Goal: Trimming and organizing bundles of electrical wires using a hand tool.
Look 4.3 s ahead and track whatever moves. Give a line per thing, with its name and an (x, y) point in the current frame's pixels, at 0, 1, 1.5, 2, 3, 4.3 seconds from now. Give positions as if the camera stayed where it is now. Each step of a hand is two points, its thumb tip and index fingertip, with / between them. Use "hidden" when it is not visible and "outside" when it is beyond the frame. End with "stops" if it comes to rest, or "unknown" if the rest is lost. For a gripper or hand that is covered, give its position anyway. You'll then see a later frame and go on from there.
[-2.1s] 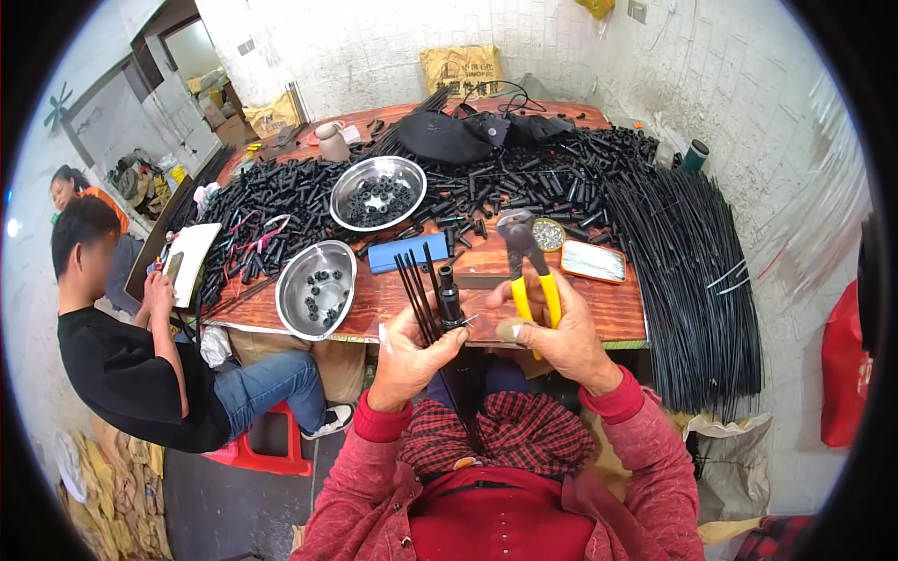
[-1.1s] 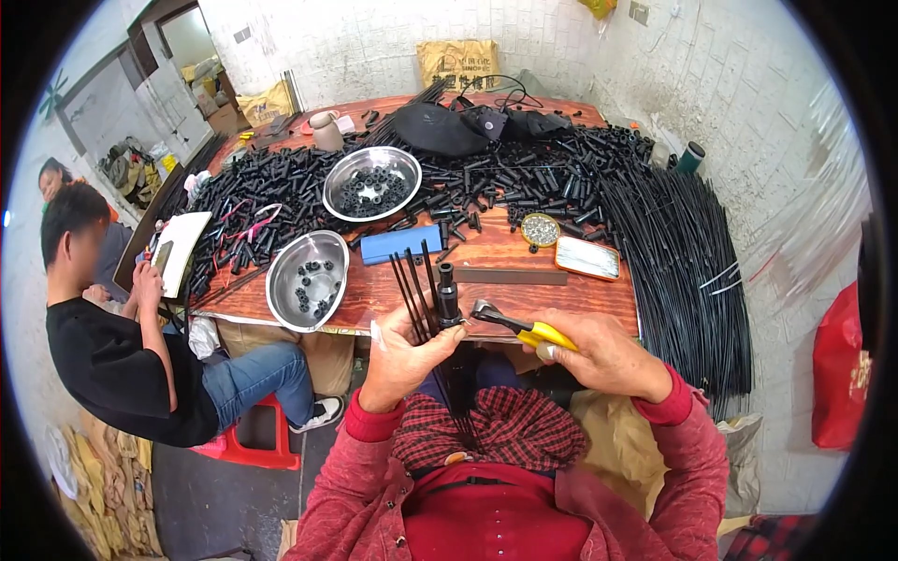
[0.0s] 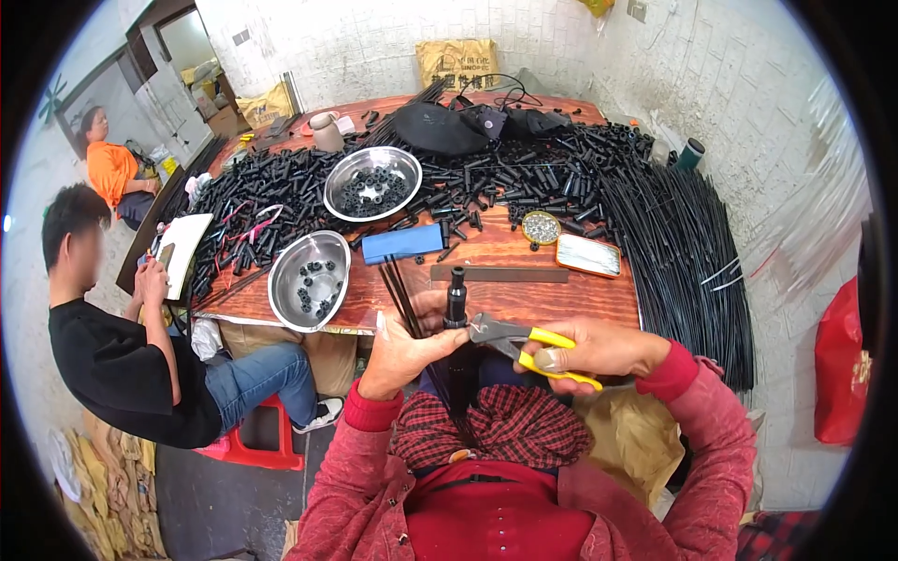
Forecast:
yellow-handled cutting pliers: (530, 346) (525, 342) (528, 361) (526, 377) (522, 379) (552, 228)
bundle of thin black rods with plastic hub: (449, 348) (440, 349) (445, 355) (445, 361) (442, 358) (428, 311)
left hand: (463, 336)/(460, 297) (463, 336)/(462, 308) (471, 343)/(477, 315) (471, 359)/(479, 323) (468, 360)/(471, 320) (421, 282)/(436, 269)
right hand: (537, 360)/(529, 361) (543, 377)/(555, 323) (558, 349)/(553, 401) (553, 358)/(548, 427) (554, 371)/(532, 431) (556, 236)/(561, 235)

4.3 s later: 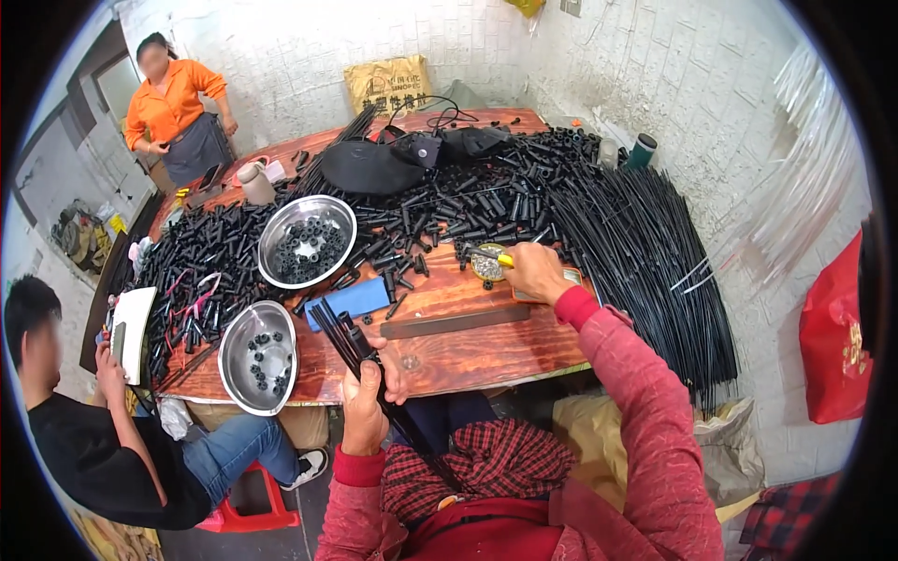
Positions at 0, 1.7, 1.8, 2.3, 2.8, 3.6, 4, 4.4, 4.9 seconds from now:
yellow-handled cutting pliers: (502, 259) (479, 262) (481, 261) (479, 262) (483, 253) (497, 242) (501, 282) (455, 388) (473, 447)
bundle of thin black rods with plastic hub: (382, 390) (384, 370) (384, 370) (381, 368) (380, 369) (383, 383) (391, 397) (404, 422) (412, 437)
left hand: (368, 364)/(381, 341) (372, 344)/(387, 328) (370, 344)/(385, 328) (368, 342)/(382, 327) (368, 343)/(381, 330) (369, 356)/(385, 336) (397, 375)/(402, 345) (427, 402)/(431, 397) (445, 420)/(449, 416)
right hand: (508, 267)/(513, 265) (489, 264)/(490, 260) (489, 264)/(489, 259) (487, 265)/(483, 255) (489, 259)/(491, 251) (498, 249)/(500, 247) (484, 289)/(476, 292) (452, 404)/(464, 395) (484, 426)/(483, 419)

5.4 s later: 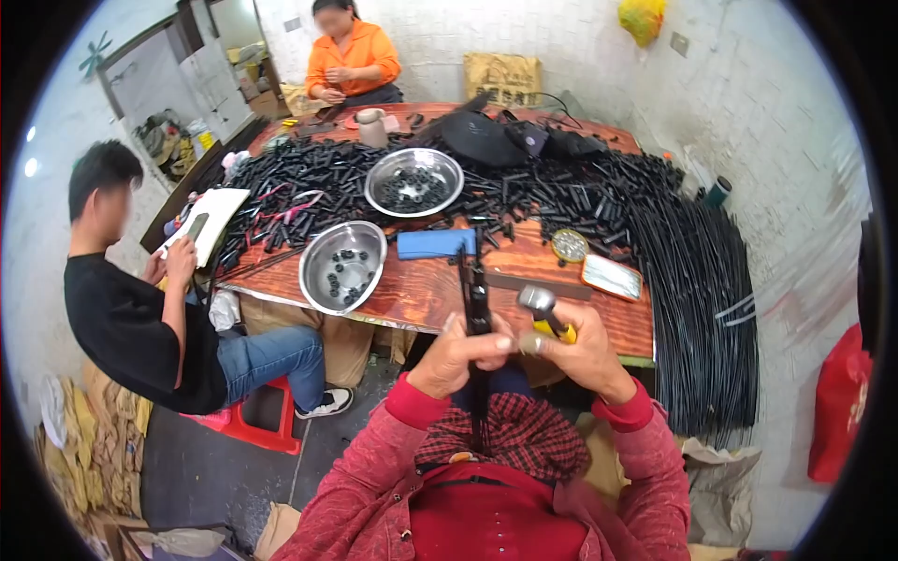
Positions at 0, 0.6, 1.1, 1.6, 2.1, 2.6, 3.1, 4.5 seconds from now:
yellow-handled cutting pliers: (547, 317) (543, 336) (546, 299) (547, 301) (546, 301) (545, 300) (547, 298) (521, 310)
left hand: (503, 340)/(500, 339) (503, 326)/(506, 326) (489, 322)/(507, 294) (492, 323)/(510, 296) (491, 326)/(510, 296) (491, 324)/(509, 297) (492, 323)/(510, 296) (485, 324)/(504, 291)
right hand: (527, 345)/(531, 332) (524, 336)/(532, 324) (518, 315)/(508, 318) (517, 317)/(510, 319) (515, 319)/(510, 321) (514, 316)/(513, 326) (514, 316)/(515, 324) (507, 319)/(510, 311)

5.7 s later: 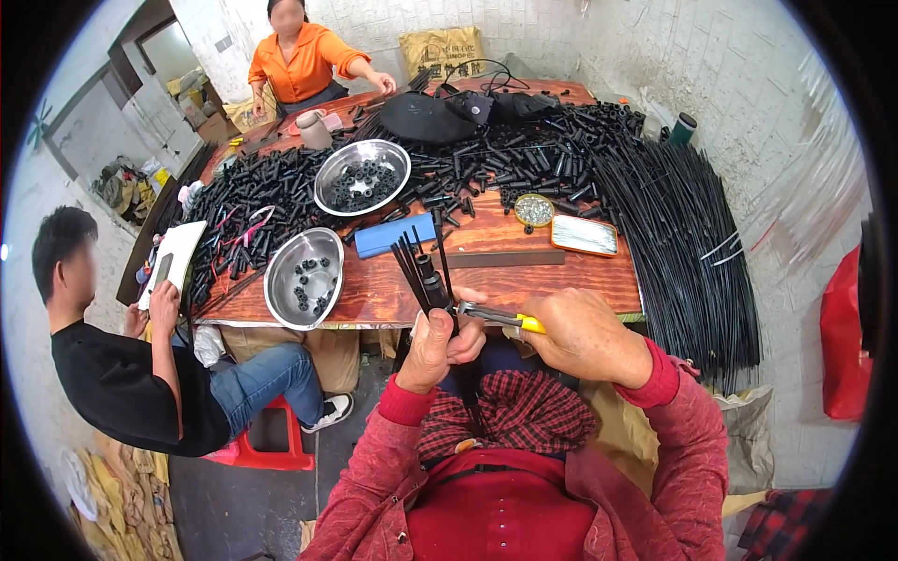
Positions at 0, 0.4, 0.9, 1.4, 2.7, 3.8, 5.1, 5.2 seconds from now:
yellow-handled cutting pliers: (514, 320) (523, 318) (523, 309) (524, 308) (505, 306) (509, 319) (474, 346) (468, 347)
bundle of thin black rods with plastic hub: (448, 330) (449, 331) (450, 332) (452, 331) (446, 322) (452, 330) (433, 318) (433, 320)
left hand: (431, 313)/(483, 298) (435, 315)/(491, 295) (435, 315)/(490, 290) (440, 313)/(492, 283) (411, 295)/(477, 282) (426, 312)/(484, 307) (406, 299)/(461, 298) (408, 302)/(460, 302)
right hand: (524, 332)/(540, 329) (528, 334)/(538, 338) (535, 325)/(528, 330) (529, 326)/(535, 333) (512, 325)/(528, 331) (524, 343)/(547, 354) (475, 361)/(488, 350) (471, 365)/(487, 352)

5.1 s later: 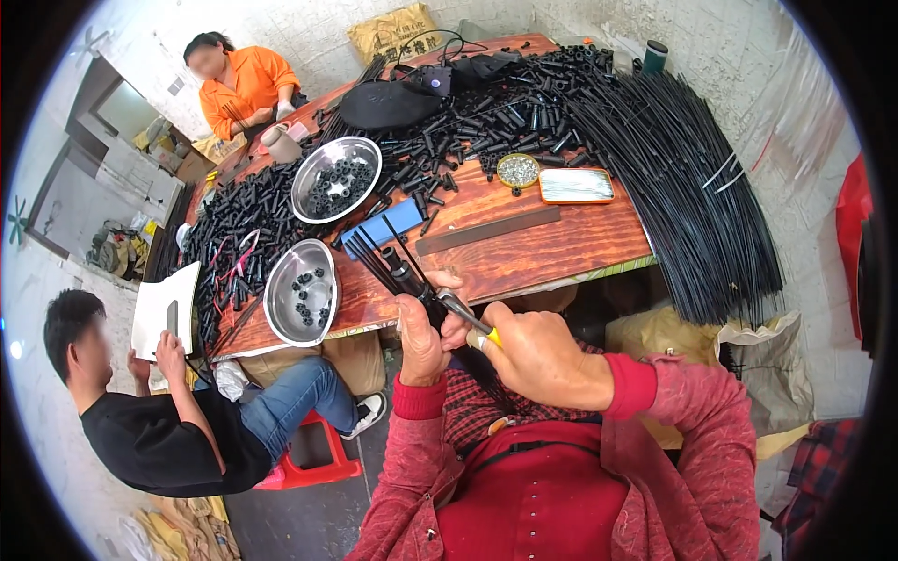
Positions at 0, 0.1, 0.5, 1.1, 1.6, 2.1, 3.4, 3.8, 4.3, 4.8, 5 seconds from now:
yellow-handled cutting pliers: (480, 327) (474, 329) (458, 335) (482, 337) (494, 339) (510, 313) (534, 251) stops
bundle of thin black rods with plastic hub: (428, 309) (429, 311) (421, 314) (426, 327) (431, 333) (443, 317) (257, 395) (331, 406) (579, 333) (539, 336) (532, 345)
left hand: (395, 296)/(455, 281) (397, 298)/(454, 285) (385, 307)/(442, 277) (375, 311)/(442, 295) (387, 324)/(458, 302) (408, 311)/(471, 281) (238, 413)/(292, 400) (245, 431)/(275, 408) (554, 335)/(568, 330) (532, 379)/(548, 373) (528, 385)/(546, 384)
right hand: (483, 343)/(495, 329) (480, 348)/(494, 331) (466, 350)/(481, 338) (481, 350)/(489, 345) (496, 359)/(506, 354) (509, 331)/(542, 341) (525, 396)/(528, 390) (513, 403)/(503, 362) (595, 285)/(596, 319) (507, 296)/(527, 325) (502, 312)/(521, 340)

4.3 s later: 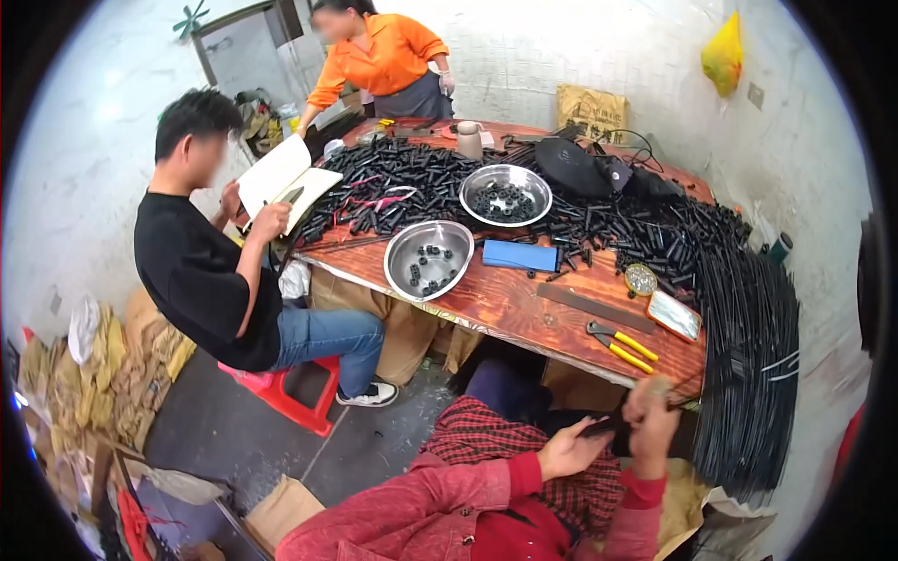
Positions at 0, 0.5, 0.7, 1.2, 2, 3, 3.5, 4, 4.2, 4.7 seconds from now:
bundle of thin black rods with plastic hub: (617, 421) (582, 410) (572, 415) (566, 383) (581, 376) (582, 382) (579, 384) (591, 368) (597, 361) (606, 364)
left hand: (590, 419)/(604, 421) (546, 447)/(563, 450) (539, 450)/(555, 457) (557, 349)/(559, 325) (595, 350)/(588, 282) (592, 346)/(594, 329) (583, 351)/(582, 343) (580, 311)/(591, 304) (607, 270)/(610, 261) (612, 267)/(618, 264)
right hand: (660, 378)/(645, 407) (589, 358)/(588, 389) (576, 369)/(576, 399) (553, 368)/(546, 391) (613, 334)/(598, 329) (601, 350)/(592, 340) (587, 352)/(576, 350) (603, 331)/(589, 328) (610, 331)/(594, 328) (621, 334)/(606, 330)

